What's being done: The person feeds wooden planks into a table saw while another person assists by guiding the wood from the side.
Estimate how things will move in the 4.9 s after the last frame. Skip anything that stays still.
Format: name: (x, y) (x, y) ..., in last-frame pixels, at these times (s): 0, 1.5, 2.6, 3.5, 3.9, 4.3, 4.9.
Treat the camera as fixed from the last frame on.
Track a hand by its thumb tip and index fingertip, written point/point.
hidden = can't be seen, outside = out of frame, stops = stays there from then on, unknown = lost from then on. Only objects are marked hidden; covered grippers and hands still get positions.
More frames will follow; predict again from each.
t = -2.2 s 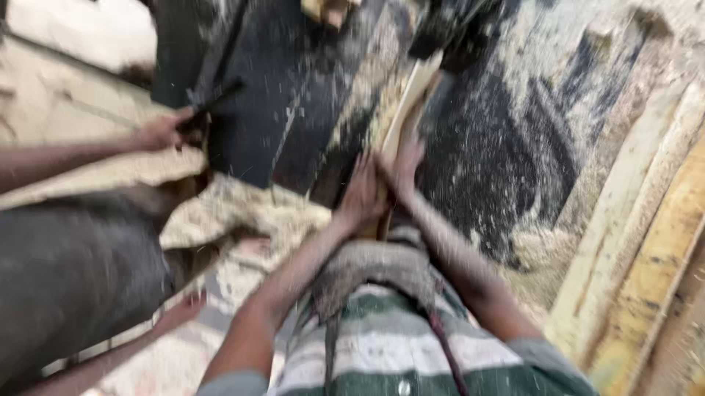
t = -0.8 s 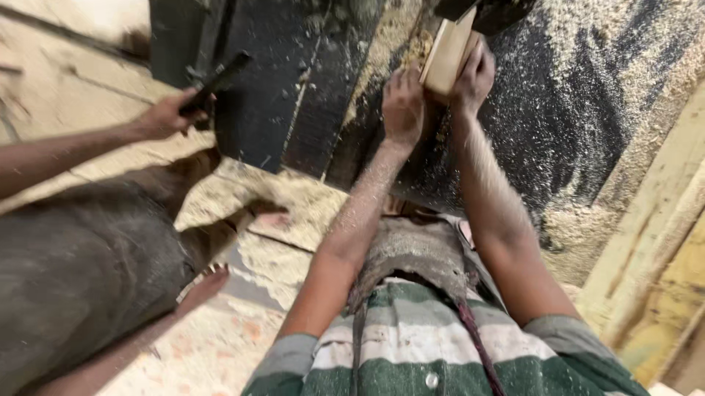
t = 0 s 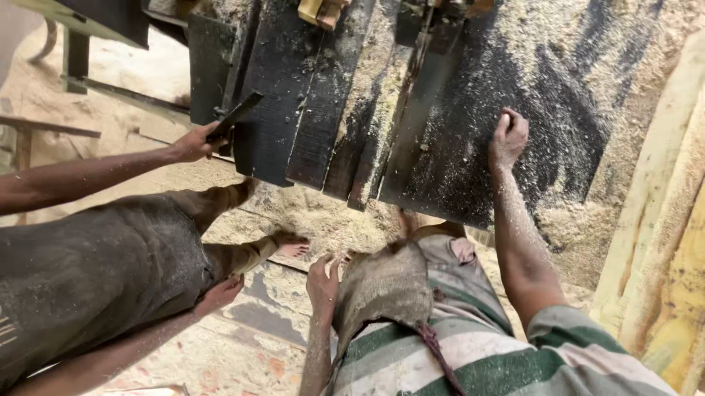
wooden slab with brown bark: hidden (424, 200) (398, 147) (405, 105) (408, 110) (421, 79) hidden
left hand: (333, 259)/(328, 252) (383, 305)/(376, 284) (374, 274)/(357, 260) (397, 186)/(381, 145) (383, 165)/(390, 143) (387, 113)/(379, 91) (308, 295)/(302, 287)
right hand: (508, 112)/(506, 108) (377, 266)/(410, 247) (364, 202)/(401, 187) (407, 122)/(420, 113) (423, 141)/(418, 135) (444, 71)/(437, 69) (497, 133)/(494, 132)

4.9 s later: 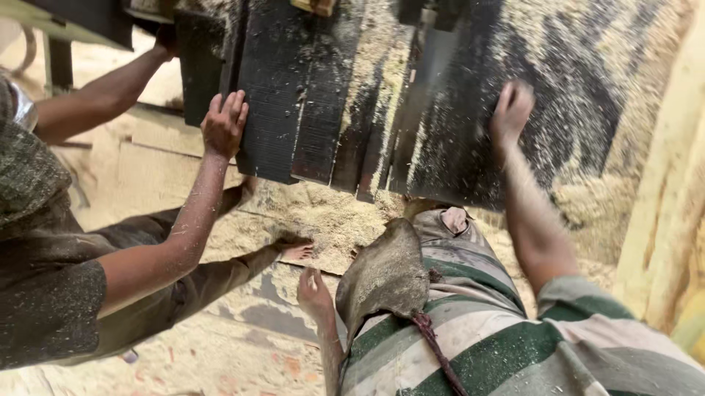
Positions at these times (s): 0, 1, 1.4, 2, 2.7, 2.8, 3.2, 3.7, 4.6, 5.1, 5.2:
wooden slab with brown bark: hidden (490, 55) (490, 55) (493, 96) (414, 152) (415, 153) (432, 122) (458, 89) (462, 14) stops
left hand: (322, 270)/(316, 263) (331, 299)/(324, 295) (342, 237)/(335, 231) (345, 277)/(335, 271) (381, 287)/(384, 293) (379, 283)/(380, 286) (393, 243)/(385, 256) (433, 187)/(432, 204) (459, 136)/(464, 121) (379, 229)/(380, 223) (367, 237)/(366, 230)
right hand: (510, 84)/(506, 85) (562, 253)/(571, 256) (486, 139)/(518, 125) (464, 114)/(522, 98) (402, 248)/(422, 226) (400, 244)/(420, 222) (418, 204)/(436, 185) (453, 132)/(468, 108) (523, 128)/(529, 104) (499, 147)/(512, 126) (499, 144)/(512, 124)

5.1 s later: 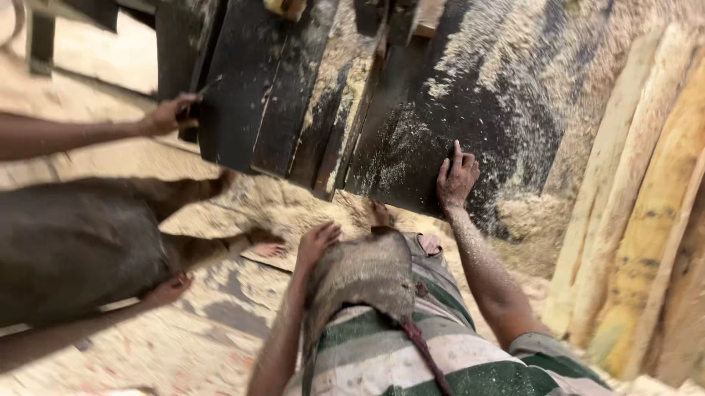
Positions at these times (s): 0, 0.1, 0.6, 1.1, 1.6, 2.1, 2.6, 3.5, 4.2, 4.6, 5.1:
yellow wooden plank: (654, 220) (654, 220) (654, 220) (654, 220) (654, 220) (622, 205) (482, 176) (407, 78) (408, 70) (417, 57) (405, 54)
left hand: (330, 226)/(333, 221) (318, 233)/(319, 228) (305, 272)/(301, 275) (297, 267)/(295, 276) (345, 231)/(337, 228) (514, 234)/(503, 222) (386, 260)/(378, 248) (369, 219)/(352, 210) (396, 131)/(383, 106) (401, 155)/(392, 120) (384, 148)/(390, 126)
right hand: (449, 158)/(461, 139) (450, 155)/(462, 138) (438, 169)/(451, 151) (541, 281)/(548, 286) (584, 303)/(564, 303) (476, 241)/(490, 247) (412, 225)/(435, 218) (389, 166)/(413, 149) (415, 109)/(429, 90) (426, 111)/(439, 97) (421, 125)/(425, 118)

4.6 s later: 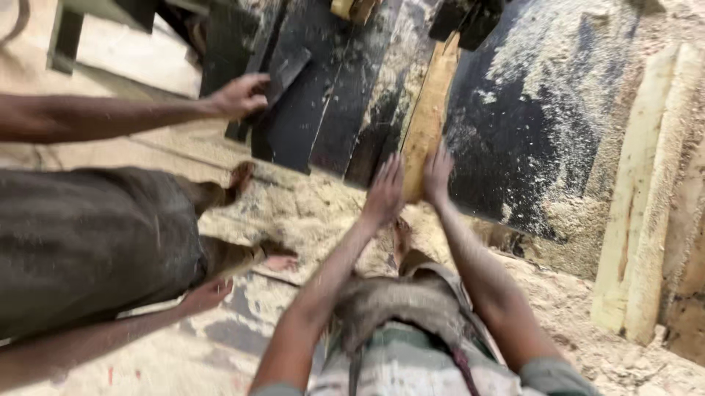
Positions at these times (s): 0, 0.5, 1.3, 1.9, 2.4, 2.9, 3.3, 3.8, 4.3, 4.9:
yellow wooden plank: (430, 110) (422, 110) (432, 66) hidden hidden (519, 90) (447, 153) (425, 128) (410, 74) (596, 280)
left hand: (407, 192)/(399, 159) (390, 184)/(397, 163) (366, 159)/(370, 142) (356, 286)/(353, 283) (338, 284)/(333, 281) (353, 245)/(340, 237) (384, 257)/(376, 250) (373, 247)/(370, 251) (422, 161)/(400, 125) (537, 315)/(554, 307)
right hand: (432, 148)/(445, 134) (427, 162)/(430, 154) (445, 77)/(453, 62) unknown

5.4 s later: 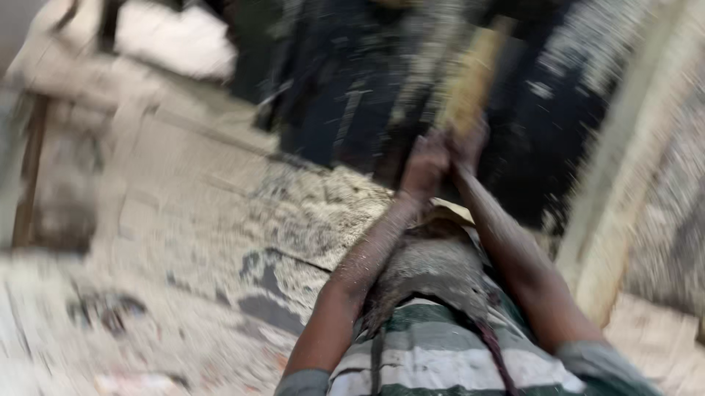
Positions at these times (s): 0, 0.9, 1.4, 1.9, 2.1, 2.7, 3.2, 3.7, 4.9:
yellow wooden plank: (471, 79) (443, 45) (443, 45) (443, 45) (443, 45) (483, 148) (451, 127) (457, 90) (454, 69)
left hand: (435, 157)/(446, 143) (370, 152)/(343, 126) (366, 151)/(332, 118) (447, 201)/(445, 191) (428, 200)/(423, 197) (442, 247)/(430, 230) (423, 262)/(409, 251) (449, 217)/(423, 165) (445, 122)/(443, 86)
right hand: (451, 111)/(470, 94) (493, 143)/(494, 143) (501, 135)/(503, 138) (457, 183)/(429, 175) (456, 163)/(443, 154) (435, 212)/(460, 188) (416, 194)/(446, 176) (420, 157)/(453, 141) (493, 203)/(497, 191)

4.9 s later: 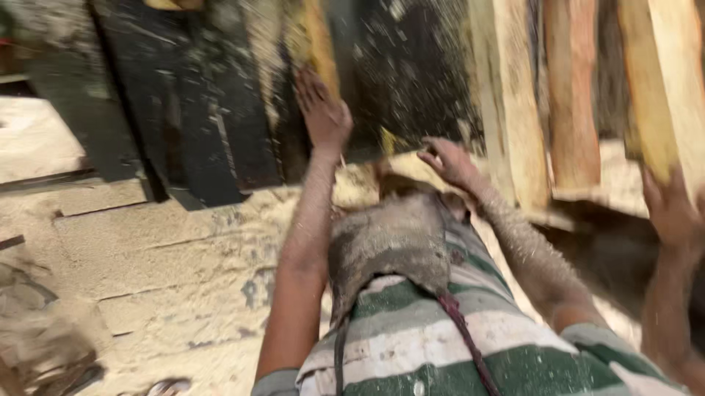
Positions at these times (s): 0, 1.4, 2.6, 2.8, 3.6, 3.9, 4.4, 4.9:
thick pale greenish timber: (504, 99) (455, 72) outside outside outside outside outside outside
left hand: (339, 101)/(311, 72) (441, 130)/(436, 133) (377, 161)/(365, 159) (376, 114)/(338, 97) (334, 14)/(301, 0) (328, 30)/(306, 20) (312, 43)/(303, 33) outside
right hand: (421, 158)/(423, 142) (480, 166)/(460, 167) (361, 96)/(381, 68) (373, 67)/(379, 54) outside (345, 4)/outside (346, 24)/(358, 5) outside

